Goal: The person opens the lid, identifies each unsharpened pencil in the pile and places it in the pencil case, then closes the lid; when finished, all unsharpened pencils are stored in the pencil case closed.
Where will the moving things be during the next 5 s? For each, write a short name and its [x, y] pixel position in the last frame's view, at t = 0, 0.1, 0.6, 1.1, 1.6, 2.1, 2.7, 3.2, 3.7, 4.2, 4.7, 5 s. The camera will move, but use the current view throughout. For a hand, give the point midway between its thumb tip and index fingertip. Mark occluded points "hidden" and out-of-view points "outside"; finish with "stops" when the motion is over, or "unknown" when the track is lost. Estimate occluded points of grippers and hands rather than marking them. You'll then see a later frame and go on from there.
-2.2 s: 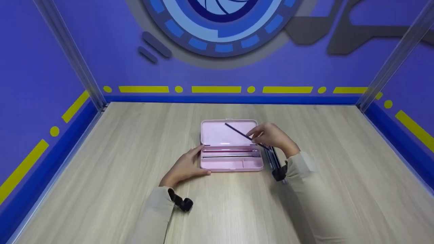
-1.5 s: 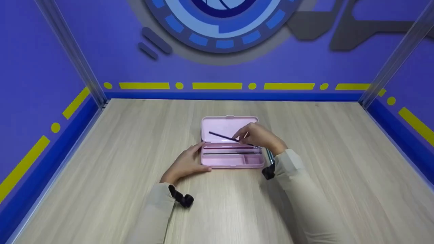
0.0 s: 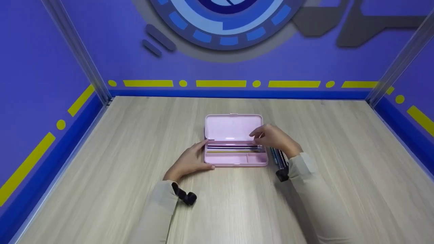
black unsharpened pencil: hidden hidden hidden [282, 153] [282, 153] [286, 152] [289, 151] [285, 146] [279, 136] [269, 130] [258, 128] [248, 131]
right hand: [255, 142] [258, 142] [270, 141] [278, 145] [282, 148] [285, 149] [287, 147] [285, 144] [278, 135] [269, 130] [259, 129] [249, 133]

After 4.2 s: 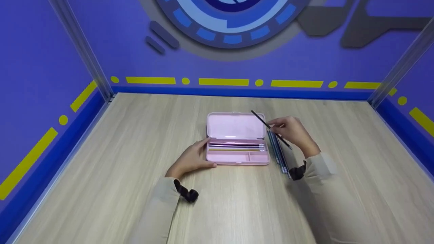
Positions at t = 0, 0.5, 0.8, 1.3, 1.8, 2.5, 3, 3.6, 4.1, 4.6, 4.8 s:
black unsharpened pencil: [271, 129] [261, 127] [250, 130] [241, 136] [237, 143] stops
right hand: [271, 129] [262, 128] [252, 132] [242, 138] [241, 142] [246, 142] [260, 140] [273, 140] [279, 144] [281, 146] [282, 147]

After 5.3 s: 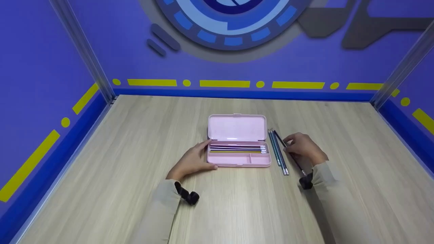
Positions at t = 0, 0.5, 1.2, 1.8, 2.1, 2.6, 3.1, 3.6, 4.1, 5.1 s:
dark striped unsharpened pencil: [290, 154] [290, 151] [280, 137] [263, 128] [256, 130] [245, 132] [242, 137] [239, 142] [237, 146] [238, 147]
right hand: [286, 149] [287, 147] [277, 133] [262, 128] [256, 130] [245, 133] [241, 138] [239, 143] [238, 146] [252, 129]

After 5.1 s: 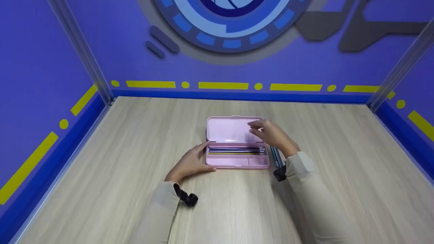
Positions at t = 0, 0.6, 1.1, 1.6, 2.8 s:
pink pencil case: [237, 142] [237, 142] [237, 143] [237, 144] [236, 154]
right hand: [251, 132] [260, 119] [260, 121] [263, 126] [246, 163]

